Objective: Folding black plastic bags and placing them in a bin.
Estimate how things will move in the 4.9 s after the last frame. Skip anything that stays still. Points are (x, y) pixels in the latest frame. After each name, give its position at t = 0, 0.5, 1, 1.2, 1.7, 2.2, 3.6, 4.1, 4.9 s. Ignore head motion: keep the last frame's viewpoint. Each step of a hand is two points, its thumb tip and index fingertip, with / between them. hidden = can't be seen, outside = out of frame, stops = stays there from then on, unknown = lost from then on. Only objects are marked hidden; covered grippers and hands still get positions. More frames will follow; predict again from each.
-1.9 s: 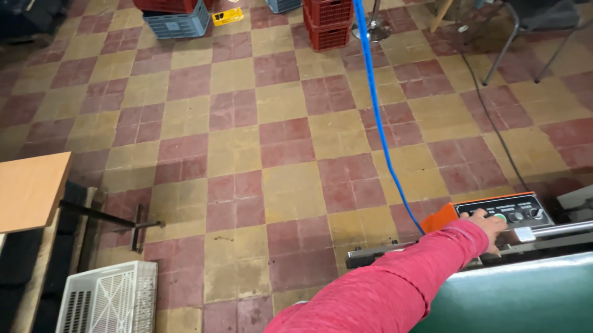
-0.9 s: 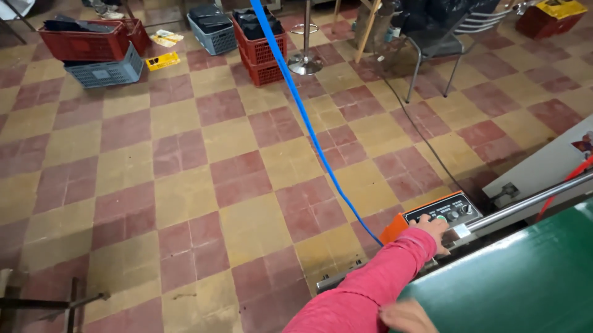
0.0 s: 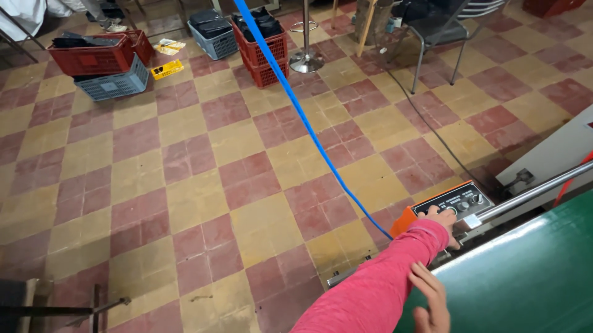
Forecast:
left hand: (458, 249)/(453, 223) (468, 263)/(461, 221) (405, 315)/(401, 282) outside/(422, 308) outside/(400, 321) outside outside outside outside

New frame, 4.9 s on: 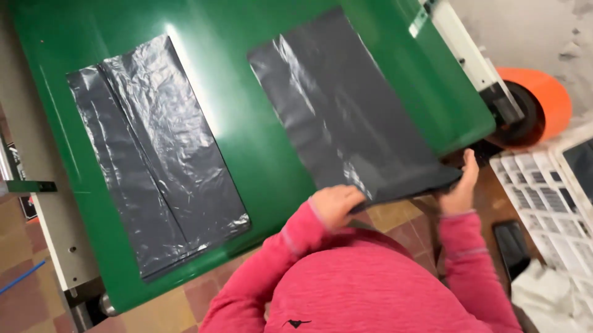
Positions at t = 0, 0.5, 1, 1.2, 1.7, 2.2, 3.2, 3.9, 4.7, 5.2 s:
black plastic bag: (347, 113) (298, 116) (302, 112) (306, 103) (334, 107) (377, 125) (214, 196) stops
black plastic bag: (158, 157) (158, 157) (158, 157) (158, 157) (158, 157) (158, 157) (158, 157) (114, 195) (134, 218) (108, 210)
left hand: (351, 210)/(358, 200) (239, 97)/(227, 93) (281, 116)/(267, 106) (246, 118)/(281, 113) (295, 152)/(269, 133) (357, 147)/(351, 147) (237, 251)/(209, 223) (204, 237)/(198, 232) (91, 197)/(81, 194) (96, 200)/(123, 193)
right hand: (442, 175)/(480, 152) (323, 59)/(324, 51) (317, 74)/(315, 64) (323, 77)/(321, 72) (380, 131)/(375, 124) (341, 184)/(331, 166) (245, 250)/(221, 215) (214, 234)/(206, 212) (171, 157)/(171, 149) (146, 161)/(138, 152)

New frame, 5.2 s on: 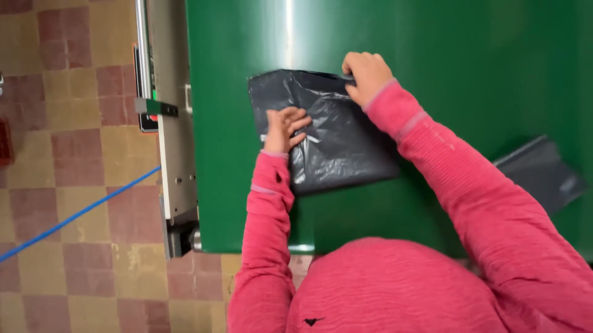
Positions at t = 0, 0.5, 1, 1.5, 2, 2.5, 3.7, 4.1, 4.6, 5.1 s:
black plastic bag: (542, 174) (542, 174) (542, 174) (542, 174) (542, 174) outside hidden hidden hidden hidden
black plastic bag: (326, 131) (349, 139) (374, 155) (384, 139) (588, 154) outside outside outside hidden hidden
left hand: (283, 109)/(295, 108) (302, 155)/(269, 127) (348, 188)/(346, 184) (363, 123)/(342, 121) (516, 132)/(512, 122) (572, 107)/(555, 89) outside (504, 234)/(509, 222) (391, 248)/(383, 234) (532, 240)/(570, 233)
right hand: (349, 85)/(349, 72) (389, 155)/(385, 153) (355, 193)/(342, 185) (389, 145)/(387, 141) (572, 139)/outside outside outside outside (413, 239)/(418, 219) outside

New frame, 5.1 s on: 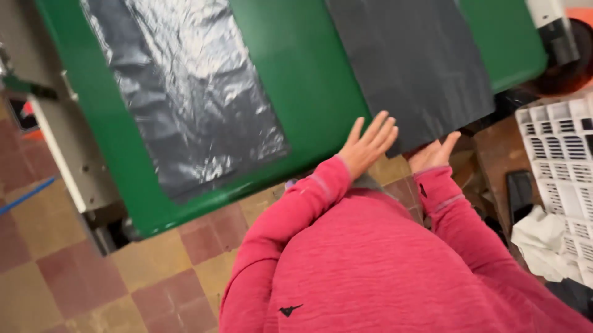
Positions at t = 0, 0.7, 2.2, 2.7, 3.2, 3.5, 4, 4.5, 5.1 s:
black plastic bag: (415, 63) (362, 52) (367, 47) (383, 66) (368, 71) (374, 94) stops
black plastic bag: (185, 83) (185, 83) (185, 83) (185, 83) (185, 83) (185, 83) (184, 108) (179, 108) (185, 121)
left hand: (375, 144)/(391, 124) (312, 27)/(308, 21) (334, 89)/(305, 63) (371, 66)/(364, 77) (343, 58)/(327, 62) (251, 132)/(209, 109) (239, 182)/(218, 159) (190, 227)/(183, 213) (116, 98)/(106, 99)
right hand: (461, 130)/(426, 113) (439, 23)/outside (417, 59)/(412, 51) (381, 111)/(373, 102) (392, 95)/(393, 88) (300, 158)/(293, 126) (253, 167)/(247, 149) (277, 175)/(269, 169) (197, 62)/(191, 42)

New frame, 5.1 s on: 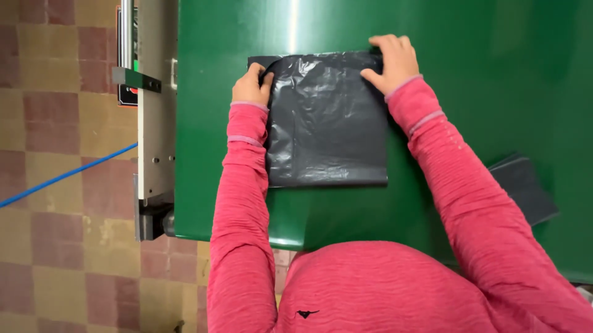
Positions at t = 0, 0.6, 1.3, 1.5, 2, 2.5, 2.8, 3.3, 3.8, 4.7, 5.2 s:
black plastic bag: (324, 120) (325, 123) (374, 161) (376, 147) (421, 168) outside outside outside outside hidden hidden
left hand: (271, 72)/(261, 69) (245, 102)/(283, 93) (344, 190)/(343, 183) (331, 115)/(339, 134) (387, 148)/(382, 143) (567, 124)/(550, 115) (552, 138)/(544, 114) outside outside (537, 236)/(553, 219) (558, 223)/outside
right hand: (366, 68)/(374, 46) (371, 135)/(366, 128) (346, 196)/(330, 182) (376, 168)/(375, 159) (404, 161)/(400, 148) (592, 174)/outside (565, 181)/outside outside outside (575, 230)/outside outside

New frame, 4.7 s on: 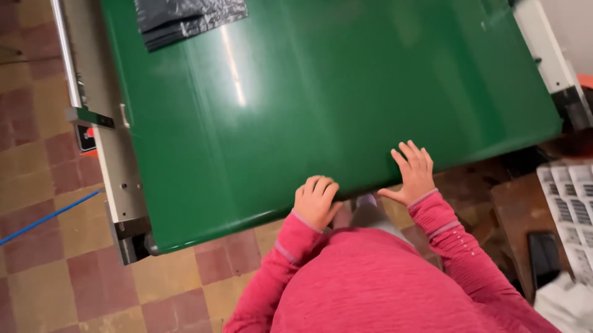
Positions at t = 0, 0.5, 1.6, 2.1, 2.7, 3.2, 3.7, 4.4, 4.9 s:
black plastic bag: hidden (386, 56) (314, 130) (319, 133) (316, 122) (352, 141) (379, 150) (371, 174) (351, 180)
left hand: (340, 204)/(337, 185) (368, 190)/(372, 159) (258, 108)/(249, 110) (264, 108)/(255, 112) (326, 161)/(323, 154) (269, 128)/(301, 125) (337, 186)/(335, 182) (322, 178)/(307, 165) (228, 244)/(198, 211)
right hand: (379, 191)/(395, 151) (405, 187)/(424, 147) (331, 82)/(332, 65) (329, 90)/(332, 73) (341, 83)/(344, 75) (398, 151)/(398, 152) (361, 199)/(355, 175) (396, 200)/(401, 192) (242, 255)/(226, 222)

